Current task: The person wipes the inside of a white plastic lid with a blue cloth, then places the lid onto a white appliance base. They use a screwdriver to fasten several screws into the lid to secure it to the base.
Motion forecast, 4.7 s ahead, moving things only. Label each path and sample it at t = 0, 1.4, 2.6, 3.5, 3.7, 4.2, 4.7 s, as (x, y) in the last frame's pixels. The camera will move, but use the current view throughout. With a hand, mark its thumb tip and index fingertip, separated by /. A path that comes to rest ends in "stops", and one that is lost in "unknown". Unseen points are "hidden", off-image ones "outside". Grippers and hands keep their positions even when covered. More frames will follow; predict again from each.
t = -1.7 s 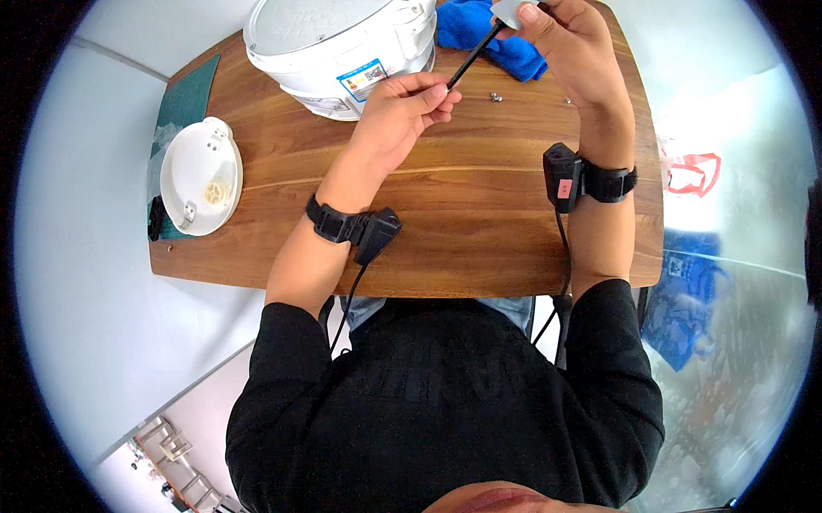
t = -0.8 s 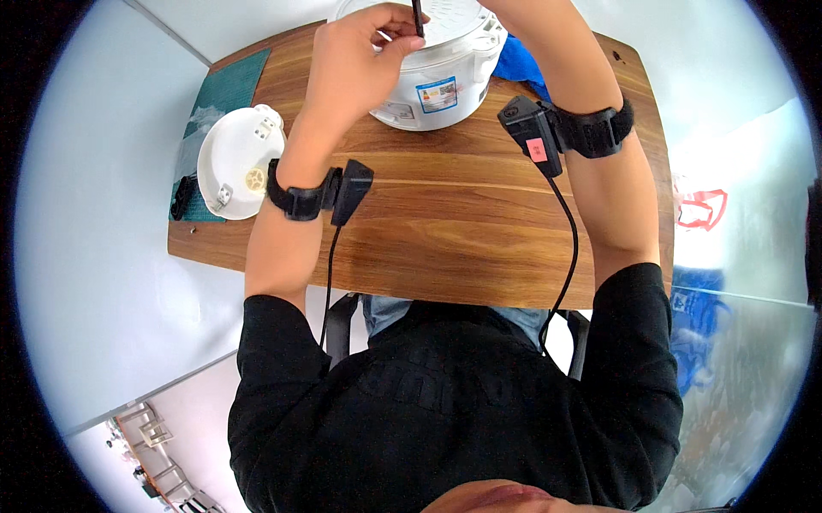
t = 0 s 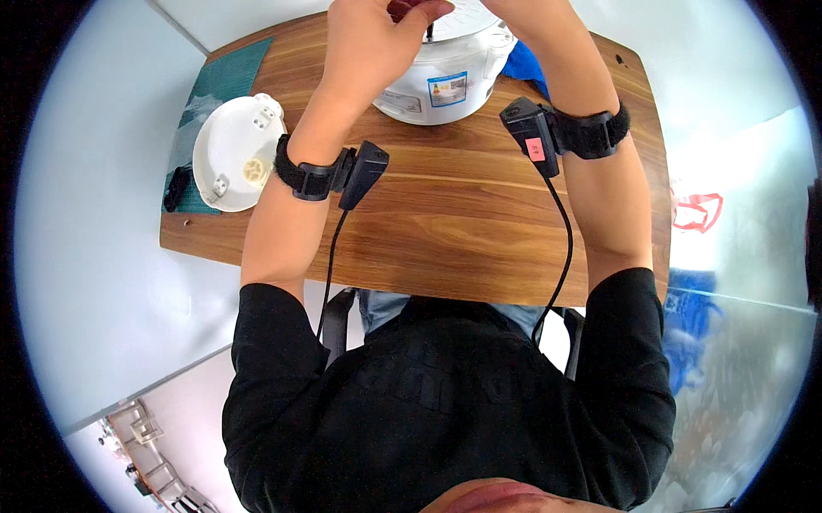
gray screwdriver with black shaft: (430, 26) (430, 26) (427, 3) (427, 27) (426, 15) (437, 23) (432, 27)
left hand: (431, 4)/outside (424, 7)/(415, 5) (430, 11)/(423, 13) (418, 3)/(421, 4) (427, 7)/(422, 9) (439, 1)/(428, 11) (432, 1)/(433, 9)

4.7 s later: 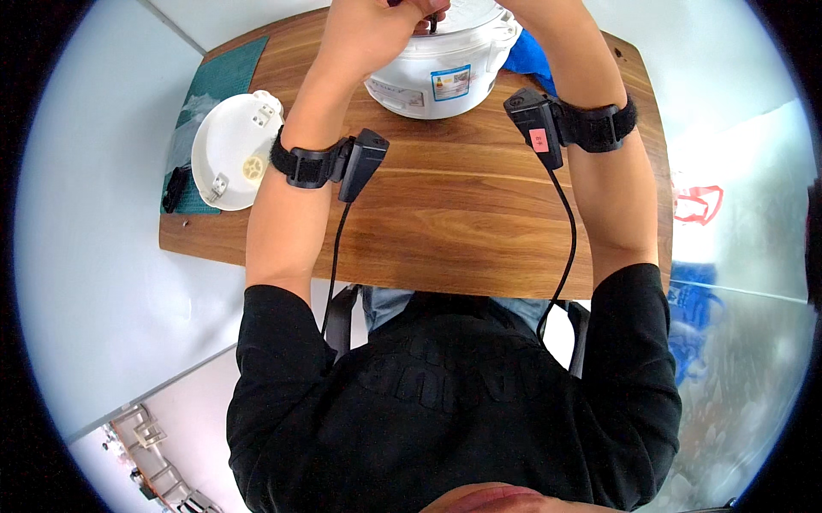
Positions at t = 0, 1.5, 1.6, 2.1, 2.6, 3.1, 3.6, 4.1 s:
gray screwdriver with black shaft: (433, 21) (429, 21) (429, 21) (426, 1) (477, 14) (521, 30) (550, 50) (587, 72)
white rice cooker body: (437, 53) (437, 53) (437, 53) (437, 53) (432, 53) (426, 43) (415, 36) (429, 44)
left hand: outside/(432, 3) outside/(420, 3) outside/(419, 4) (430, 7)/outside (457, 32)/(444, 9) (422, 49)/(434, 22) (467, 67)/(436, 22) (480, 73)/(477, 55)
right hand: outside outside outside outside outside (512, 0)/outside (539, 32)/(549, 16) (592, 63)/(605, 35)

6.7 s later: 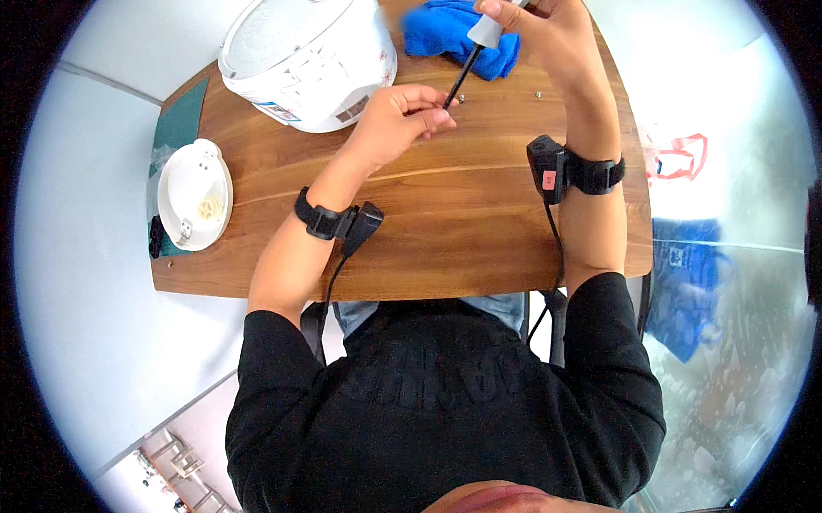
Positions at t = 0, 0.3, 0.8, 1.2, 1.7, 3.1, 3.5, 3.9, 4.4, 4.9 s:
gray screwdriver with black shaft: (484, 33) (480, 34) (311, 2) (305, 13) (298, 20) outside outside outside (302, 7) (303, 25)
left hand: (446, 112)/(454, 104) (440, 124)/(438, 113) (318, 24)/(315, 12) (310, 31)/(306, 20) (309, 17)/(305, 19) outside/(312, 6) outside (319, 1)/outside (302, 2)/outside outside
right hand: (481, 2)/outside (449, 3)/outside outside outside outside outside outside outside outside outside

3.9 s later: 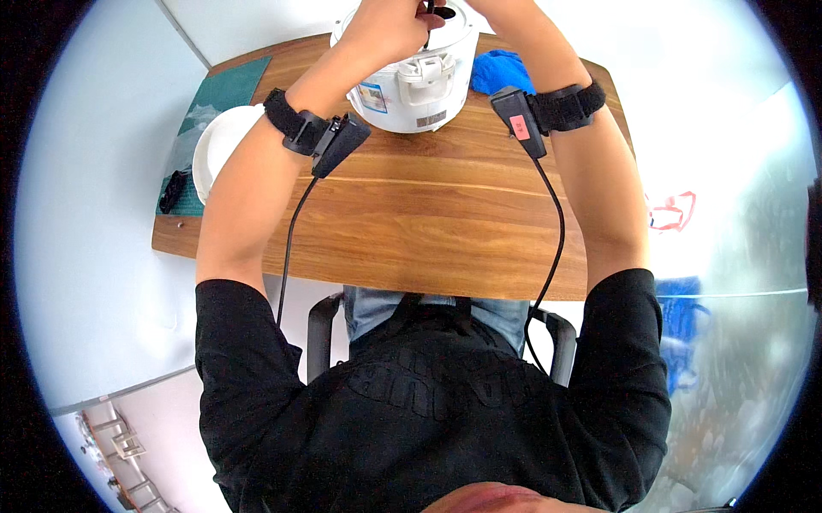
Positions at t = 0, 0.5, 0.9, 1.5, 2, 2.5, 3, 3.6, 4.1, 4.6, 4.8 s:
gray screwdriver with black shaft: (430, 13) (426, 21) (425, 35) (424, 38) (424, 38) (421, 40) (429, 22) (485, 27) (463, 43) (560, 64) (574, 78)
left hand: (431, 22)/(423, 8) (423, 17)/(425, 15) (430, 12)/(426, 12) (435, 18)/(424, 18) (431, 20)/(423, 23) (419, 19)/(417, 24) (443, 50)/(433, 17) (397, 73)/(413, 44) (394, 66)/(384, 47) (508, 138)/(506, 123) (506, 142)/(496, 130)
right hand: outside outside outside outside outside outside outside (458, 6)/(474, 3) (440, 32)/(459, 25) (555, 37)/(564, 38) (569, 52)/(576, 52)

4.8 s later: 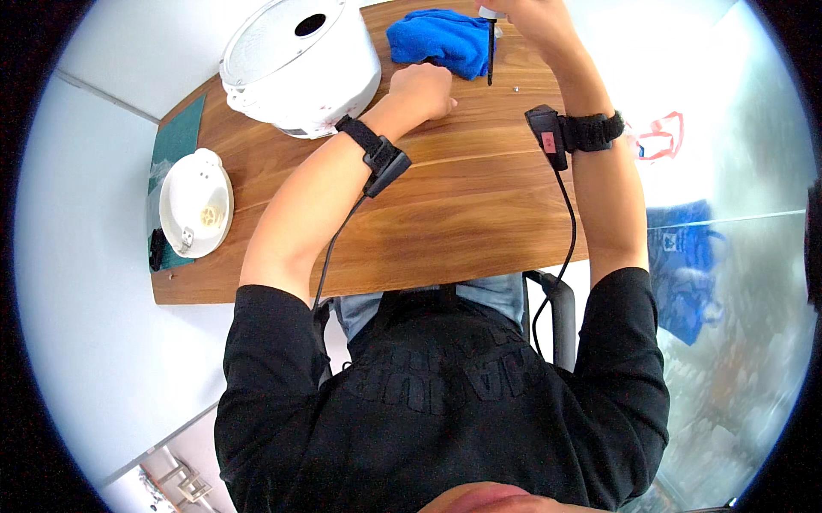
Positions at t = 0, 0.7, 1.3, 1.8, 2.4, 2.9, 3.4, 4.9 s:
gray screwdriver with black shaft: (492, 15) (455, 11) (394, 24) (316, 14) (298, 13) (299, 2) (294, 8) (300, 14)
small metal screw: (447, 91) (450, 77) (389, 67) (352, 55) (307, 43) hidden hidden hidden
left hand: (449, 105)/(436, 95) (443, 83)/(440, 74) (392, 71)/(399, 52) (318, 29)/(319, 9) (316, 42)/(313, 27) (318, 25)/(321, 20) (315, 26)/(316, 23) (313, 27)/(312, 31)

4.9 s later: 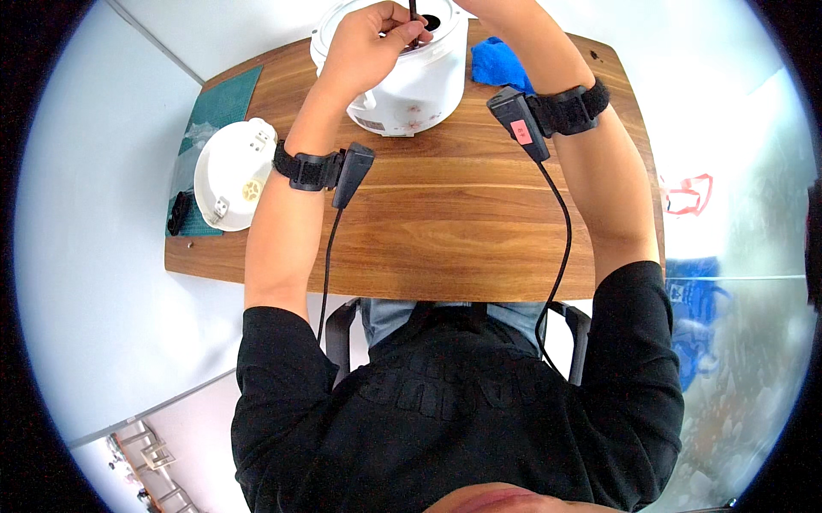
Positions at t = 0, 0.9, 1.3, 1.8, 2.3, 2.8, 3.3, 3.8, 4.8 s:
gray screwdriver with black shaft: (414, 9) (415, 21) (415, 19) (413, 23) (409, 21) outside (475, 26) (475, 32) (569, 65)
left hand: (418, 26)/(414, 30) (412, 28)/(414, 29) (409, 27)/(405, 28) (405, 27)/(408, 28) (418, 38)/(408, 31) (428, 61)/(422, 39) (365, 95)/(369, 73) (375, 80)/(369, 63) (517, 131)/(505, 124)
right hand: outside outside outside outside outside outside (465, 7)/(456, 16) (467, 13)/(459, 20) (565, 43)/(569, 43)

